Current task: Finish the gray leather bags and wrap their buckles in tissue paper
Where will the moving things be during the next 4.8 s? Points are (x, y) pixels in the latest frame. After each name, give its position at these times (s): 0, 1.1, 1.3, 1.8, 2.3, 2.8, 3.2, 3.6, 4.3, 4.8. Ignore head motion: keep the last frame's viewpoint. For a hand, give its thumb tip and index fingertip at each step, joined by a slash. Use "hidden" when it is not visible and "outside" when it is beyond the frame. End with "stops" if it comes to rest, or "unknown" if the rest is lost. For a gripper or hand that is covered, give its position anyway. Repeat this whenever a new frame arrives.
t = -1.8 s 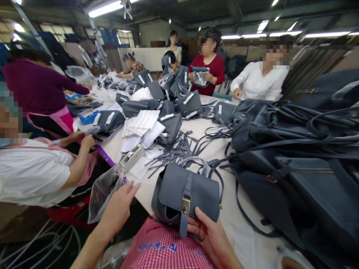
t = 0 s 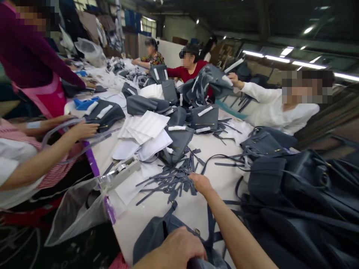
gray leather flap bag with gold clasp: (165, 243) outside outside outside outside outside outside outside outside outside
gray leather strap tag with gold ring: (192, 184) (222, 257) (220, 261) outside outside outside outside outside outside outside
left hand: outside/(202, 268) (213, 243)/(214, 239) (217, 256)/(216, 246) outside outside outside outside outside outside outside
right hand: (189, 182)/(189, 179) outside outside/(214, 265) outside outside outside outside outside outside outside

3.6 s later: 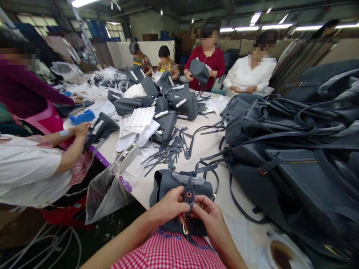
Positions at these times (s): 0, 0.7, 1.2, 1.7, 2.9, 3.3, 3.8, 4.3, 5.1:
gray leather flap bag with gold clasp: (181, 200) (181, 199) (182, 198) (183, 198) (179, 193) stops
gray leather strap tag with gold ring: (189, 196) (191, 204) (188, 208) (185, 209) (186, 206) (188, 205) (187, 208) (184, 209) (181, 211)
white tissue paper sheet: hidden hidden hidden hidden (243, 226) (230, 215) (203, 211) (193, 205) (187, 207)
left hand: (192, 209)/(191, 200) (187, 203)/(185, 203) (186, 195)/(188, 202) (188, 188)/(187, 187) (191, 199)/(190, 201) (192, 198)/(193, 198) (193, 202)/(187, 202) (186, 200)/(184, 207) (181, 198)/(180, 198)
right hand: (191, 203)/(191, 203) (189, 210)/(194, 214) (188, 210)/(193, 216) (186, 218)/(188, 224) (238, 225)/(242, 234) (241, 215)/(239, 220) (210, 210)/(207, 203) (194, 192)/(192, 198) (186, 195)/(185, 193)

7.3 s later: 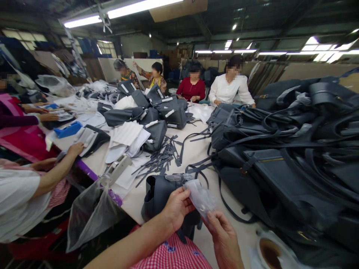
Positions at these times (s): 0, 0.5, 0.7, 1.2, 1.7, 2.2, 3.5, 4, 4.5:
gray leather strap tag with gold ring: (203, 206) (202, 210) (201, 213) (200, 216) (202, 215) (198, 217) (179, 217) (170, 210) hidden
white tissue paper sheet: (201, 200) (199, 204) (198, 208) (198, 211) (201, 210) (198, 213) (179, 217) (171, 207) (178, 197)
left hand: (193, 189)/(192, 189) (201, 215)/(203, 208) (194, 203)/(196, 200) (195, 202)/(195, 200) (198, 197)/(197, 192) (196, 194)/(197, 195) (178, 190)/(176, 200) (172, 193)/(178, 196) (177, 196)/(179, 198)
right hand: (210, 214)/(211, 223) (202, 219)/(205, 231) (203, 219)/(212, 213) (196, 223)/(192, 226) (197, 221)/(190, 222) (203, 227)/(197, 216) (179, 190)/(184, 200) (175, 194)/(177, 196) (178, 193)/(177, 195)

